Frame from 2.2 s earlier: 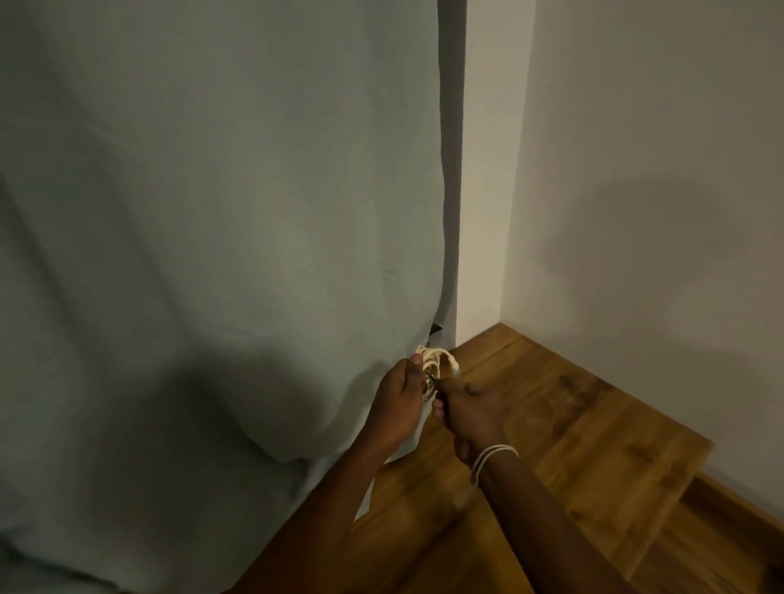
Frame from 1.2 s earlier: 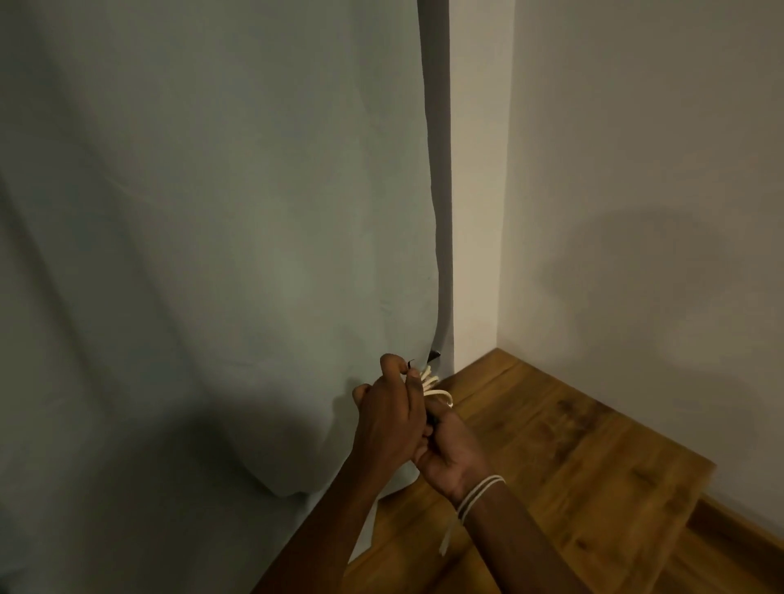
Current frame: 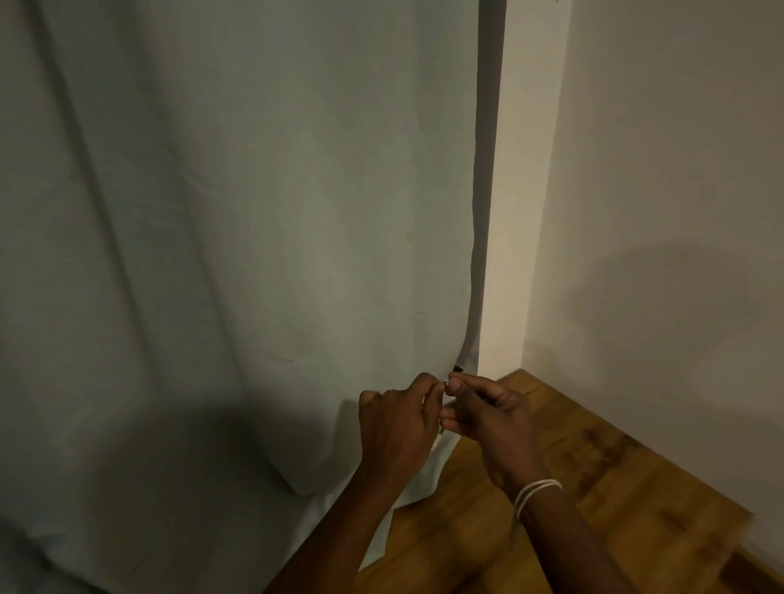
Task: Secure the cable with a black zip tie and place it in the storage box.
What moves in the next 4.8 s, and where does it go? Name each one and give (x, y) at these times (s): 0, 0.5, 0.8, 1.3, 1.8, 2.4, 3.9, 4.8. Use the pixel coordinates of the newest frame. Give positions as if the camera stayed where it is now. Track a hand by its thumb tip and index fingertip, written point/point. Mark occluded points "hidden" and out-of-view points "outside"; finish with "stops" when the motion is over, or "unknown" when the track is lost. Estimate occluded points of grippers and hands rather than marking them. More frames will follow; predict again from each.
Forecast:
left hand: (438, 387)/(435, 386) (438, 386)/(432, 392) (437, 386)/(432, 392) (440, 392)/(436, 399) (438, 394)/(434, 402) (438, 399)/(434, 400) (445, 402)/(440, 404) (447, 409)/(442, 398)

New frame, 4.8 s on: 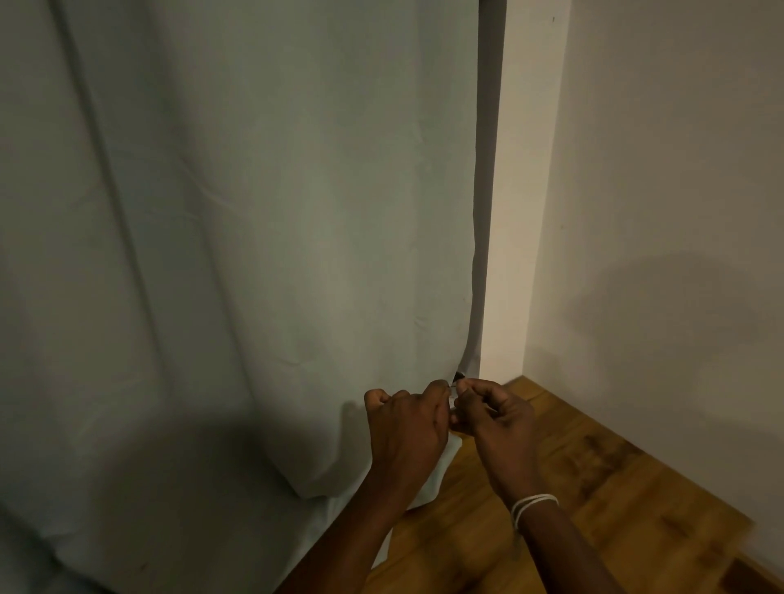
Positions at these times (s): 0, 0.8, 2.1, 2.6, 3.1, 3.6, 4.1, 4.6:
coiled white ethernet cable: (451, 407) (444, 410) (430, 414) (434, 420) (431, 429) (433, 436) (438, 430) (442, 457)
black zip tie: (453, 389) (455, 389) (445, 394) (450, 396) (449, 399) (444, 402) (454, 396) (453, 411)
left hand: (449, 412)/(444, 401) (449, 392)/(445, 391) (438, 393)/(441, 388) (448, 393)/(447, 395) (439, 388)/(446, 389) (432, 395)/(443, 404) (445, 409)/(452, 406) (446, 428)/(452, 428)
right hand: (463, 390)/(456, 384) (467, 390)/(451, 389) (453, 397)/(448, 385) (459, 388)/(447, 394) (468, 377)/(455, 383) (472, 377)/(465, 381) (488, 352)/(470, 368) (484, 361)/(468, 382)

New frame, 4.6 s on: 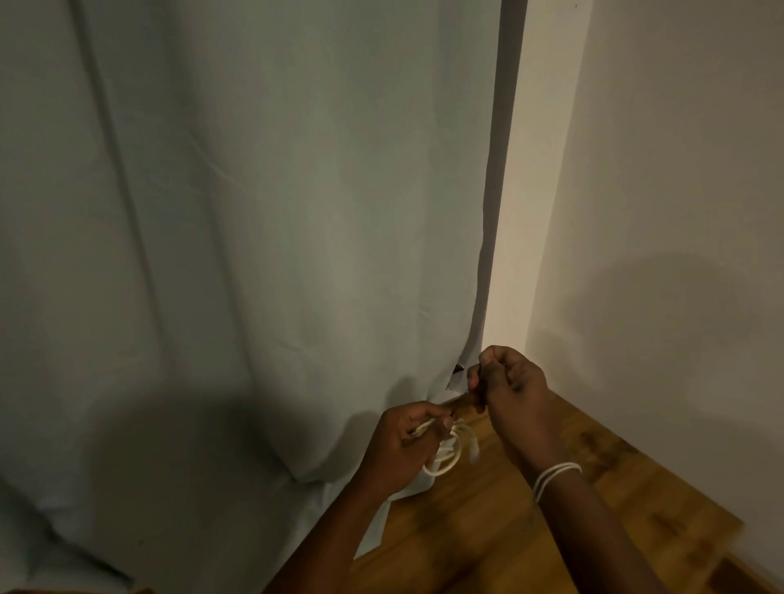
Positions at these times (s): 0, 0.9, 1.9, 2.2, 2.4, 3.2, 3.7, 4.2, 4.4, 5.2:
coiled white ethernet cable: (443, 447) (430, 414) (449, 445) (450, 439) (445, 437) (448, 433) (454, 432) (462, 427) (464, 432) (568, 465)
black zip tie: (456, 402) (429, 395) (443, 413) (440, 410) (436, 405) (445, 406) (450, 400) (462, 398) (466, 399) (565, 429)
left hand: (448, 419)/(454, 419) (437, 398)/(435, 378) (453, 419)/(452, 403) (451, 417)/(448, 401) (447, 414)/(437, 392) (451, 413)/(446, 399) (454, 409)/(445, 393) (467, 411)/(456, 397) (465, 407)/(460, 395) (543, 424)/(551, 428)
right hand: (490, 353)/(473, 373) (464, 400)/(452, 400) (458, 399)/(444, 391) (454, 392)/(452, 379) (447, 401)/(441, 393) (454, 406)/(456, 393) (454, 402)/(455, 390) (471, 402)/(470, 389) (477, 403)/(475, 389) (571, 441)/(567, 422)

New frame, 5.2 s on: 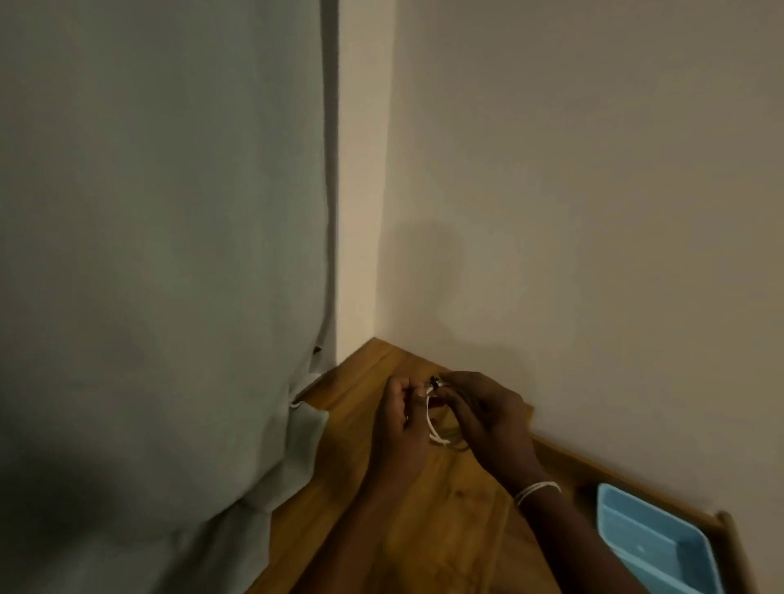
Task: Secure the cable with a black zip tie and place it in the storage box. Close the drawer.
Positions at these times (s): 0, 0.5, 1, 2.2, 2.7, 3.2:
coiled white ethernet cable: (442, 414) (616, 455) (671, 547) (661, 554) stops
black zip tie: (435, 383) (602, 432) (656, 525) (651, 532) stops
left hand: (420, 386)/(426, 387) (604, 432)/(600, 429) (661, 524)/(658, 521) unknown
right hand: (445, 394)/(438, 377) (635, 442)/(635, 433) (698, 531)/(696, 529) unknown

